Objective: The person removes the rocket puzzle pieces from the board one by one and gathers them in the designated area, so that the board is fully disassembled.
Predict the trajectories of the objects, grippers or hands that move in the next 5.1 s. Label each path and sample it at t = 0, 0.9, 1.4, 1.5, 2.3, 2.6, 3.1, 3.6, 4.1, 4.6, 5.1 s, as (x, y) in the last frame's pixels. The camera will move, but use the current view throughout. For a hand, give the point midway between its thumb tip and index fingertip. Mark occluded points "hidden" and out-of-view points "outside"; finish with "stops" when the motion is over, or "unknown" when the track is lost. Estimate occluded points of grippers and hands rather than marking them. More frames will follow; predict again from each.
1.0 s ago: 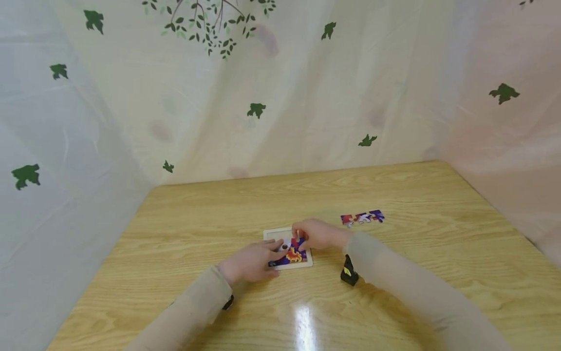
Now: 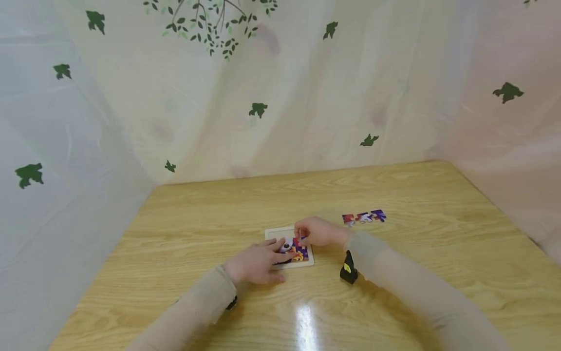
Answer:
red and purple puzzle piece: (300, 243) (299, 244) (302, 236) (306, 232) (347, 218) (369, 217) (386, 228) stops
right hand: (299, 242) (299, 242) (302, 232) (305, 228) (347, 216) (368, 218) (387, 227) (387, 229) stops

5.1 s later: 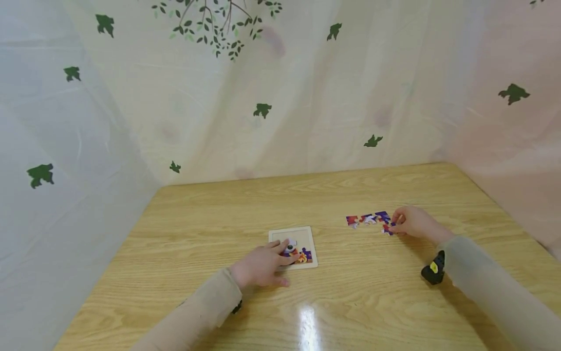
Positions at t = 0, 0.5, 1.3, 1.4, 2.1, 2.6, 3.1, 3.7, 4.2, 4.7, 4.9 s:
left hand: (295, 270) (295, 270) (295, 268) (295, 268) (292, 265) (280, 267) (278, 269) (278, 272) (278, 269) (277, 262) (277, 263)
right hand: (392, 229) (391, 229) (371, 225) (364, 225) (332, 230) (312, 235) (293, 238) (287, 243) stops

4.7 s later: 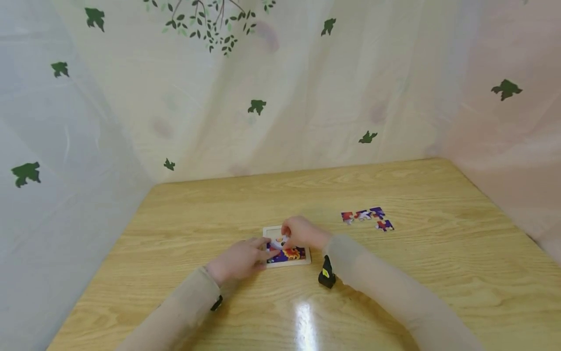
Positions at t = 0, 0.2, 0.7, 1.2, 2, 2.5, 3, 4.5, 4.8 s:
white puzzle piece with dark rocket porthole: (285, 243) (284, 243) (285, 242) (284, 242) (284, 235) (298, 225) (315, 221) (369, 225) (369, 226)
right hand: (283, 243) (283, 243) (284, 243) (284, 242) (282, 234) (295, 222) (313, 217) (366, 223) (365, 225)

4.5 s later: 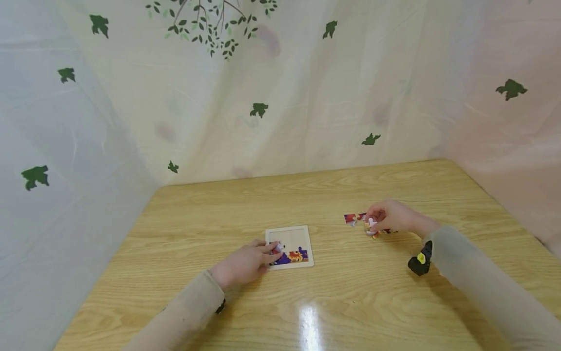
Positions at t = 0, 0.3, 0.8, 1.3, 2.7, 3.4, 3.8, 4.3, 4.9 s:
right hand: (368, 226) (368, 228) (369, 229) (369, 229) (367, 233) (352, 230) (327, 234) (302, 234) (282, 237)

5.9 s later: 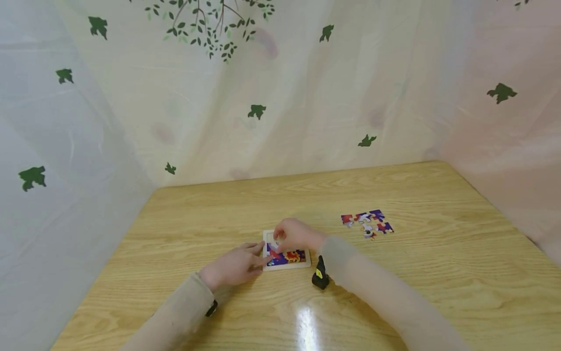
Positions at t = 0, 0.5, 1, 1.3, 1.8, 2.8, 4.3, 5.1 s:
purple and white puzzle piece: (273, 247) (274, 246) (274, 247) (274, 247) (274, 247) (274, 247) (272, 244) (283, 233)
right hand: (275, 246) (275, 248) (275, 249) (273, 249) (273, 249) (271, 245) (272, 242) (281, 230)

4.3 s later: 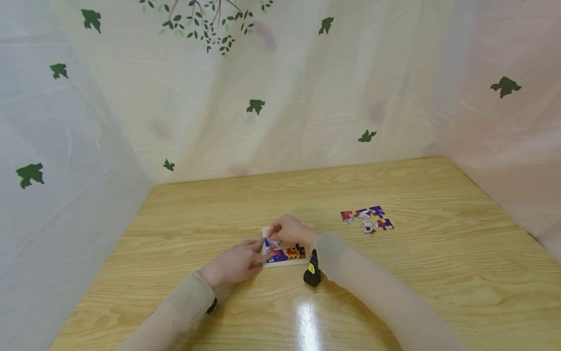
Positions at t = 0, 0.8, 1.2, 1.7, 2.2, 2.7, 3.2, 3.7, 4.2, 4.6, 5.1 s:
purple and white puzzle piece: (272, 241) (282, 230) (299, 222) (315, 223) (340, 218) (350, 224) (352, 230) stops
right hand: (272, 238) (280, 227) (297, 218) (315, 218) (337, 215) (347, 224) (348, 230) stops

